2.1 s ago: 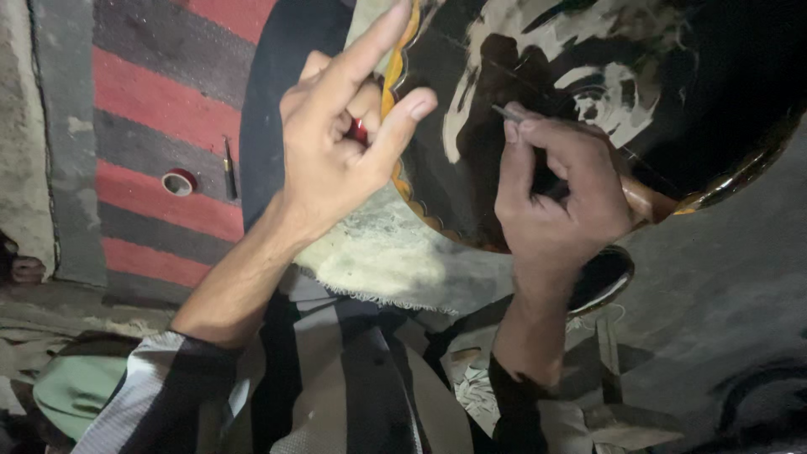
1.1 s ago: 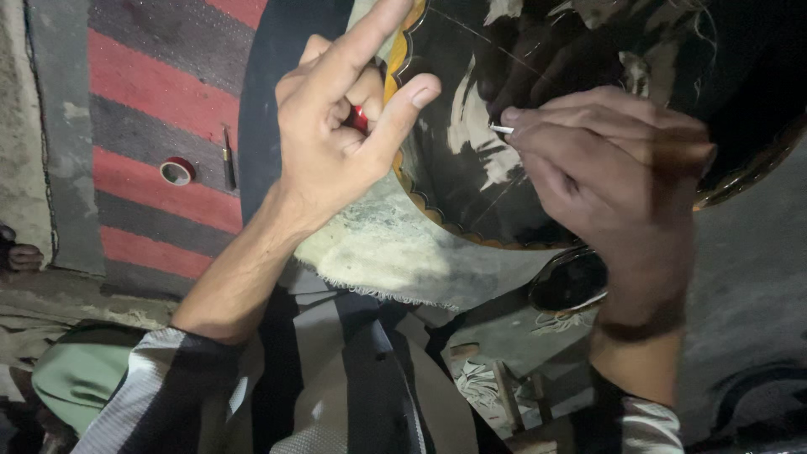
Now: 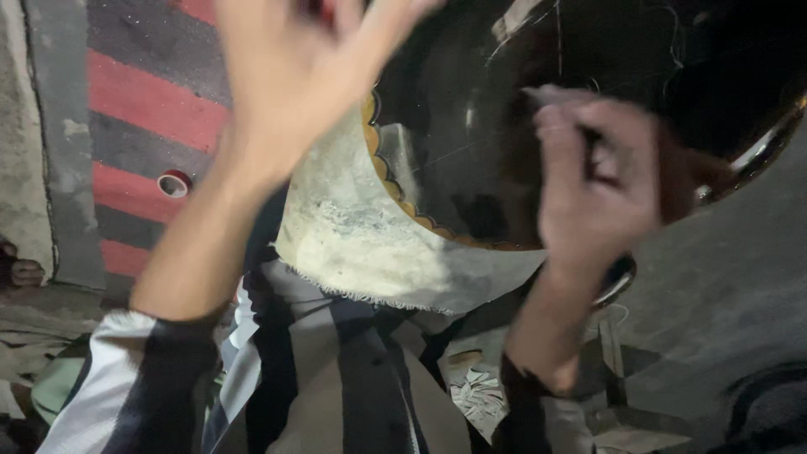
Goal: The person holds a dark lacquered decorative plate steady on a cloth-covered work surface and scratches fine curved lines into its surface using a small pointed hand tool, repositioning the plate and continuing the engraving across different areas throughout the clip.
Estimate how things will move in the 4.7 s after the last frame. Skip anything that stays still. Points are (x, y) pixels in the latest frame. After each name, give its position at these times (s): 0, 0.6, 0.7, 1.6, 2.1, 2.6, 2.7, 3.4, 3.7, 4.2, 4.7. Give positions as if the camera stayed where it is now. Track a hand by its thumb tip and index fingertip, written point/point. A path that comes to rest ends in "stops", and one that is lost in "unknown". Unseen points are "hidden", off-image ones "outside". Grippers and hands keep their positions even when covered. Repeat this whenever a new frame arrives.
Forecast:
large black lacquered plate with yellow scalloped rim: (580, 82) (572, 85) (568, 87) (573, 88) (574, 89) (571, 100) (570, 99) (576, 92) (561, 92) (556, 89) (577, 79)
wooden-handled pointed engraving tool: (624, 136) (568, 153) (569, 152) (578, 143) (580, 146) (569, 174) (567, 173) (529, 182) (776, 206) (719, 234) (631, 190)
left hand: (421, 19)/(370, 7) (408, 108)/(368, 19) (407, 105)/(367, 19) (408, 98)/(370, 21) (408, 99)/(369, 18) (404, 97)/(364, 22) (403, 98)/(364, 22) (405, 74)/outside outside (368, 71)/(338, 11) (395, 107)/(351, 13)
right hand: (557, 109)/(576, 100) (513, 104)/(527, 105) (516, 109)/(527, 112) (493, 121)/(501, 121) (499, 130)/(498, 128) (495, 141)/(498, 138) (496, 145)/(498, 142) (467, 186)/(469, 184) (735, 152)/(759, 155) (704, 187)/(716, 189) (583, 143)/(591, 147)

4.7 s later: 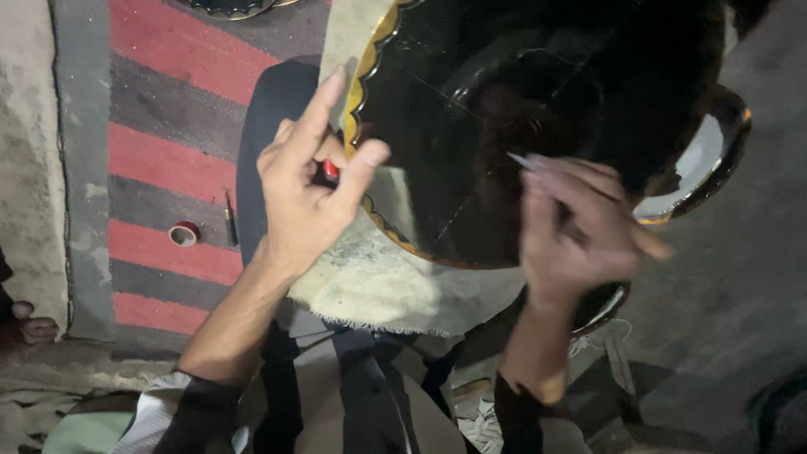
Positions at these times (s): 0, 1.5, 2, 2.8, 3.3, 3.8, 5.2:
wooden-handled pointed engraving tool: (590, 204) (532, 178) (525, 179) (531, 161) (525, 159) (530, 165) (525, 170)
left hand: (379, 150)/(337, 79) (398, 152)/(356, 79) (399, 152)/(357, 78) (398, 151)/(354, 81) (398, 101)/(364, 37) (404, 71)/(354, 108) (389, 128)/(350, 69)
right hand: (544, 168)/(550, 170) (474, 143)/(478, 146) (463, 146)/(465, 152) (460, 165)/(463, 161) (451, 144)/(460, 149) (465, 144)/(470, 143) (461, 159)/(464, 169)

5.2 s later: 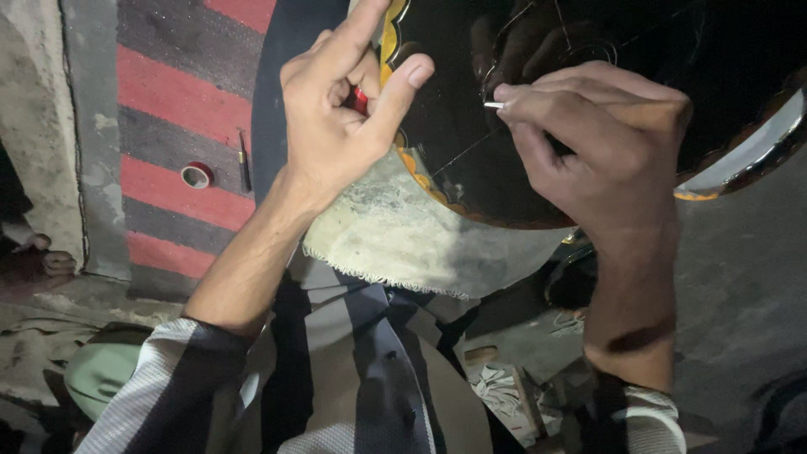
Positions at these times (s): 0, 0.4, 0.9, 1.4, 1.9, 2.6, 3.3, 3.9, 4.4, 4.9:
large black lacquered plate with yellow scalloped rim: (586, 57) (587, 59) (583, 66) (578, 69) (581, 65) (573, 102) (609, 326) (601, 292) (618, 283) (618, 283)
wooden-handled pointed engraving tool: (586, 112) (586, 122) (585, 140) (568, 166) (562, 156) (641, 277) (584, 382) (581, 341) (604, 346) (728, 127)
left hand: (427, 58)/outside (421, 56)/outside (416, 54)/outside (422, 50)/outside (454, 13)/outside (510, 25)/outside (599, 333)/(588, 320) (579, 286)/(605, 261) (579, 337)/(616, 284) (327, 140)/(309, 96)
right hand: (509, 97)/(514, 108) (509, 108)/(513, 116) (511, 121)/(515, 120) (505, 140)/(507, 133) (503, 140)/(509, 133) (686, 205)/(716, 224) (607, 352)/(598, 362) (592, 327)/(596, 337) (623, 315)/(623, 325) (776, 34)/(754, 90)

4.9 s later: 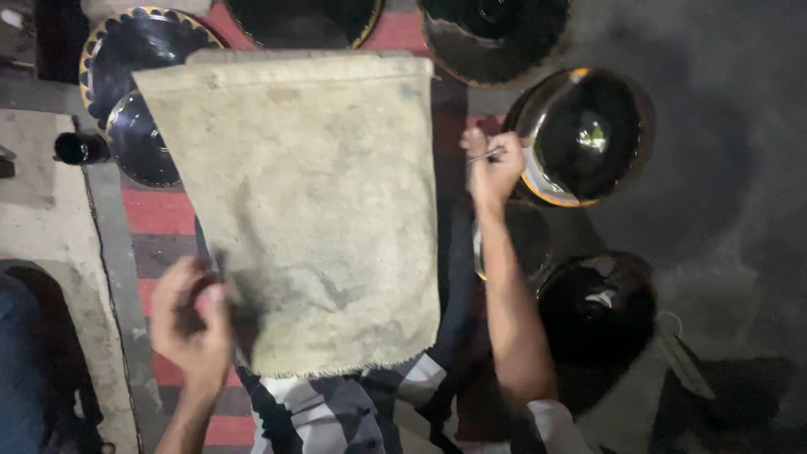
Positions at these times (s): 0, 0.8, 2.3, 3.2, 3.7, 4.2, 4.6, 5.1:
small black lacquered plate with scalloped rim: (139, 139) (139, 139) (341, 202) (361, 204) (360, 203) (367, 204) stops
wooden-handled pointed engraving tool: (497, 153) hidden (469, 240) (395, 261) stops
left hand: (228, 282)/(202, 260) (149, 146)/(127, 150) (338, 292)/(263, 184) (343, 297)/(257, 212) (343, 297)/(244, 216) (347, 299)/(260, 209) (352, 297)/(268, 204) (354, 302)/(276, 206)
right hand: (470, 96)/(491, 126) (394, 83)/(389, 91) (441, 233)/(456, 223) (362, 245)/(366, 246) (360, 241)/(358, 247) (359, 239)/(360, 249) (361, 243)/(360, 250) (361, 249)/(359, 252)

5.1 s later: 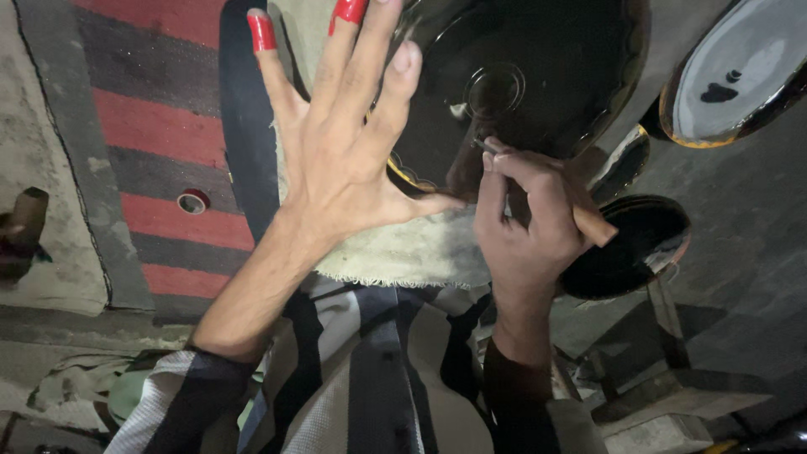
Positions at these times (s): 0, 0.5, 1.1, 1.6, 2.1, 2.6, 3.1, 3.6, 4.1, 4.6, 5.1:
small black lacquered plate with scalloped rim: (507, 81) (506, 81) (507, 77) (505, 75) (504, 72) (526, 53) (523, 61) (530, 63) (526, 63) (526, 61) (535, 70)
wooden-handled pointed engraving tool: (545, 189) (539, 200) (537, 208) (531, 222) (619, 186) (650, 211) (626, 209) (569, 170) (570, 171) (571, 174) (579, 191)
left hand: (447, 213)/(408, 53) (446, 212)/(412, 50) (449, 210)/(412, 38) (454, 210)/(414, 30) (444, 183)/outside (467, 181)/(397, 54) (472, 190)/(389, 3) (474, 194)/(381, 34) (477, 190)/(382, 32) (480, 185)/(385, 28) (486, 192)/(393, 36)
right hand: (491, 153)/(498, 159) (485, 168)/(495, 175) (483, 179)/(487, 177) (475, 190)/(478, 190) (548, 155)/(564, 147) (593, 173)/(615, 166) (569, 158)/(589, 157) (523, 127)/(529, 134) (521, 128)/(526, 133) (517, 133)/(522, 140) (520, 154)/(521, 153)

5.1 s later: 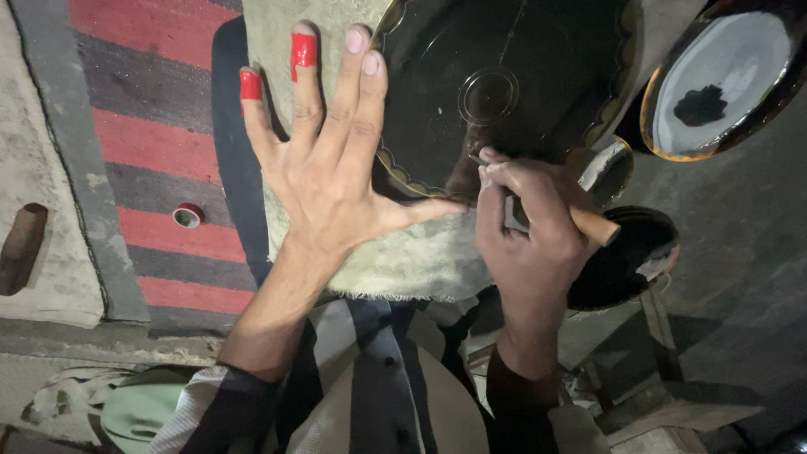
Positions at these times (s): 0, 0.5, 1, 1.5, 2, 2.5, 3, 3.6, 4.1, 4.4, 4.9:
small black lacquered plate with scalloped rim: (499, 86) (500, 89) (500, 87) (485, 76) (479, 68) (482, 74) (495, 85) (488, 75) (496, 81) stops
wooden-handled pointed engraving tool: (546, 198) (539, 207) (532, 221) (558, 233) (637, 164) (611, 213) (534, 192) (526, 183) (538, 190) stops
left hand: (461, 201)/(366, 56) (462, 205)/(369, 56) (462, 200)/(369, 54) (431, 131)/outside (393, 175)/(336, 75) (436, 211)/(355, 50) (459, 207)/(362, 68) (450, 196)/(357, 59) (457, 201)/(363, 70) (461, 203)/(368, 67) (463, 196)/(372, 66)
right hand: (491, 164)/(490, 163) (487, 177)/(486, 177) (477, 193)/(478, 192) (508, 206)/(520, 203) (607, 133)/(626, 134) (565, 159)/(581, 154) (493, 148)/(494, 148) (489, 140)/(489, 143) (490, 147)/(492, 150) (487, 160)/(488, 157) (488, 167)/(489, 161)

